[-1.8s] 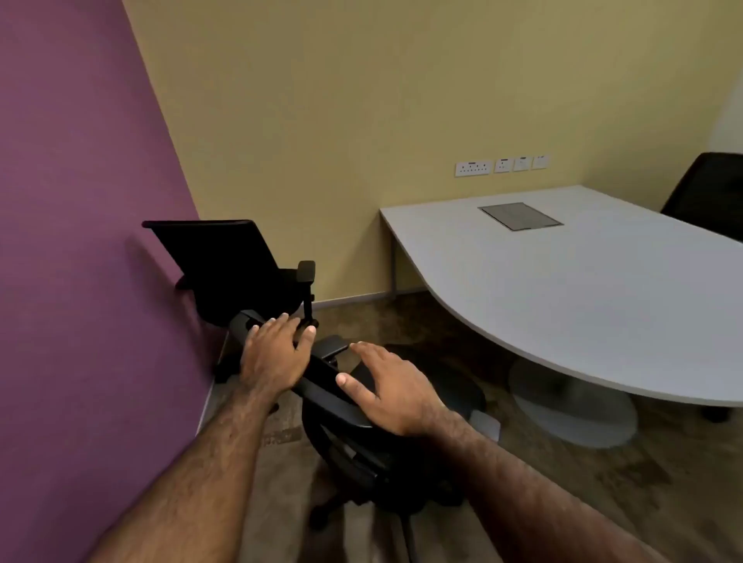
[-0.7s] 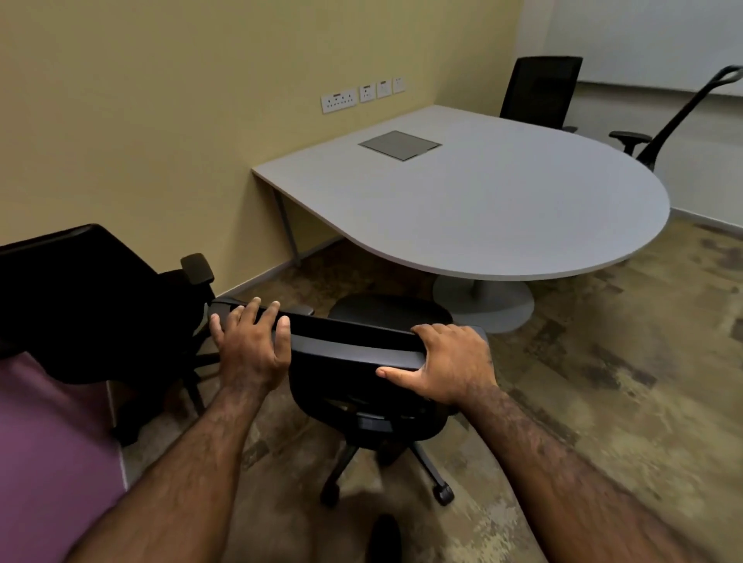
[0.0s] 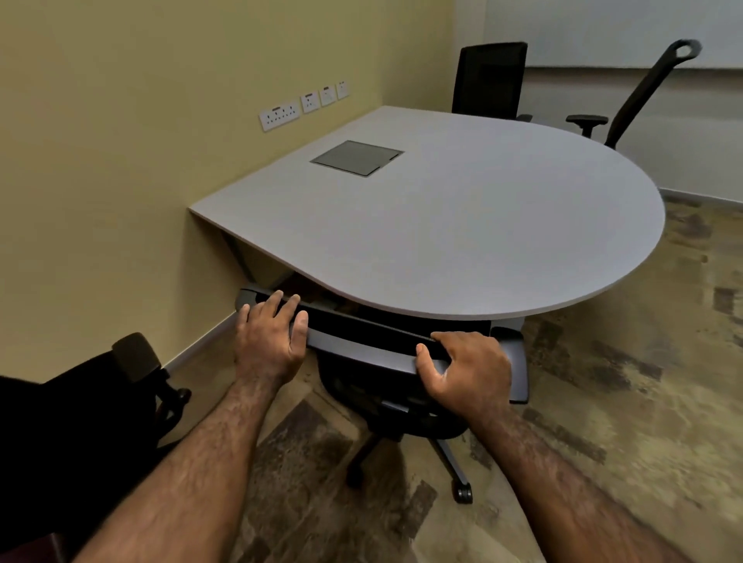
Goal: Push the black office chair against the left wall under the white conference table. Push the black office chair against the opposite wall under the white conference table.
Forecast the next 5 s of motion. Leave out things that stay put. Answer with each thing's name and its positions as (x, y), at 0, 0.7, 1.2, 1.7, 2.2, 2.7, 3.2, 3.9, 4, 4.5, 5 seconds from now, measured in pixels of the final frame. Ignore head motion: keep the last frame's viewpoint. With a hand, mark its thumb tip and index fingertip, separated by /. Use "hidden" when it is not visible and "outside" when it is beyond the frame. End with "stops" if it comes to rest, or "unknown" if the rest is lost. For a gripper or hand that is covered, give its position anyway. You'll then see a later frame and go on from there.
black office chair: (389, 377) (403, 337) (398, 326) (355, 308) stops
black office chair: (64, 447) (64, 447) (64, 447) (64, 447) (19, 443) outside (4, 474) (42, 435) (57, 429) (127, 383) (185, 332)
left hand: (300, 310)/(294, 298) (332, 252)/(325, 240) (300, 263)/(299, 236) (216, 296)/(224, 278) outside outside outside outside outside outside (11, 255)/(22, 266)
right hand: (423, 346)/(436, 338) (419, 295)/(437, 270) (363, 286)/(416, 274) (225, 288)/(254, 272) (21, 359)/(47, 332) outside outside outside outside outside/(21, 335) (38, 282)/(99, 275)

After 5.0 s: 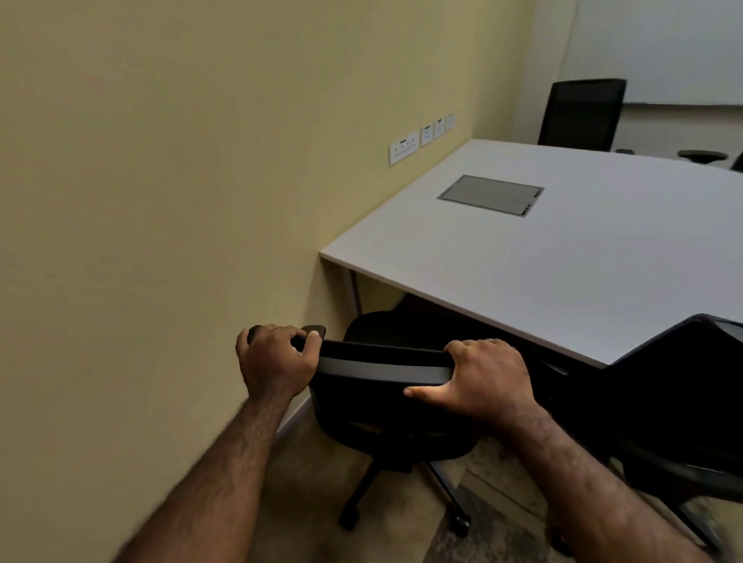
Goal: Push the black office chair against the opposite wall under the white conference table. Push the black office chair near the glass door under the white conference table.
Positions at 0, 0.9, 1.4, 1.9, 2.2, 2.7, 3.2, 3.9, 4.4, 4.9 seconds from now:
black office chair: (389, 406) (405, 295) (406, 276) (413, 285) (408, 276) stops
left hand: (308, 331)/(305, 345) (360, 214)/(358, 230) (365, 202)/(364, 215) (403, 226)/(404, 226) (478, 255)/(483, 244) outside outside outside unknown
right hand: (406, 387)/(454, 367) (408, 255)/(447, 257) (414, 235)/(457, 229) (426, 258)/(472, 238) (488, 265)/(536, 245) outside outside unknown

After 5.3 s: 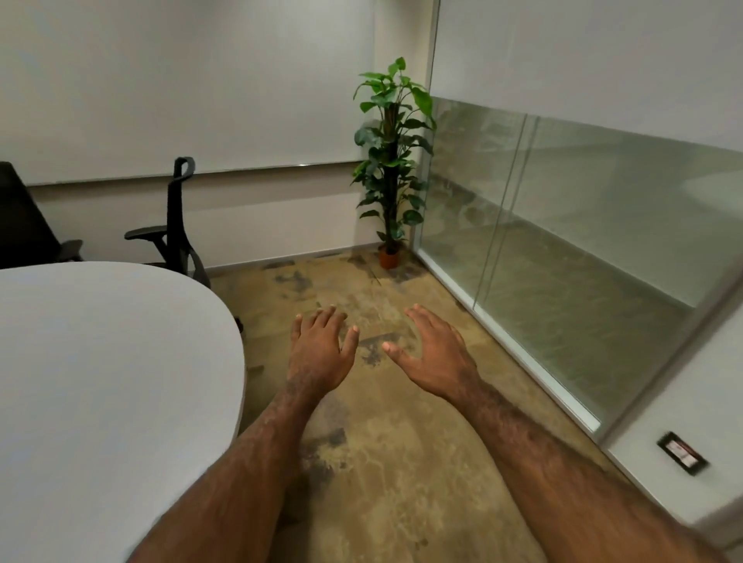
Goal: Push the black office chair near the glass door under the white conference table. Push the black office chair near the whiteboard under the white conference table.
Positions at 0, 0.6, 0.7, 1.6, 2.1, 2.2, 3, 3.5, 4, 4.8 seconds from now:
black office chair: (178, 232) (178, 232) (178, 232) (178, 232) (178, 232) (179, 233) (178, 233) (182, 222) (186, 218) (163, 222)
left hand: (354, 326)/(344, 311) (339, 238)/(328, 233) (334, 226)/(322, 222) (258, 178)/(246, 178) (192, 162)/(174, 163) (183, 162)/(166, 170) (180, 164)/(169, 192) (195, 161)/(185, 184) (194, 157)/(189, 173) (165, 166)/(169, 181)
right hand: (386, 341)/(408, 305) (368, 232)/(376, 216) (361, 221)/(367, 206) (288, 181)/(290, 174) (243, 171)/(239, 166) (233, 166)/(227, 160) (175, 151)/(175, 165) (167, 152)/(165, 163) (149, 157)/(148, 169) (103, 169)/(108, 182)

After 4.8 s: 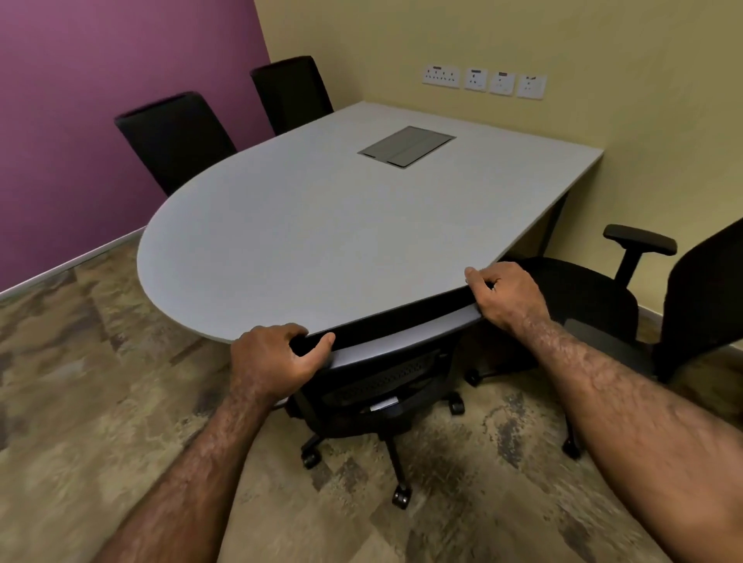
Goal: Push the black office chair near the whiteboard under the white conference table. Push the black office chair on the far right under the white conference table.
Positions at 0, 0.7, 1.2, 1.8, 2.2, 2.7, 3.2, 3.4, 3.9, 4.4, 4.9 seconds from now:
black office chair: (377, 371) (409, 358) (530, 291) stops
black office chair: (644, 319) (644, 319) (644, 319) (644, 319) (704, 286) (684, 298) (659, 270) (650, 264) (617, 228) (607, 193) (630, 180)
left hand: (328, 333)/(309, 335) (354, 320)/(327, 325) (594, 279)/(563, 260) outside outside outside outside outside (681, 195)/(670, 175) (650, 173)/(620, 161) (639, 172)/(621, 165)
right hand: (467, 267)/(470, 291) (536, 271)/(533, 247) (645, 241)/(629, 223) outside outside outside outside outside (687, 145)/(680, 144) (640, 132)/(654, 134) (637, 155)/(634, 153)

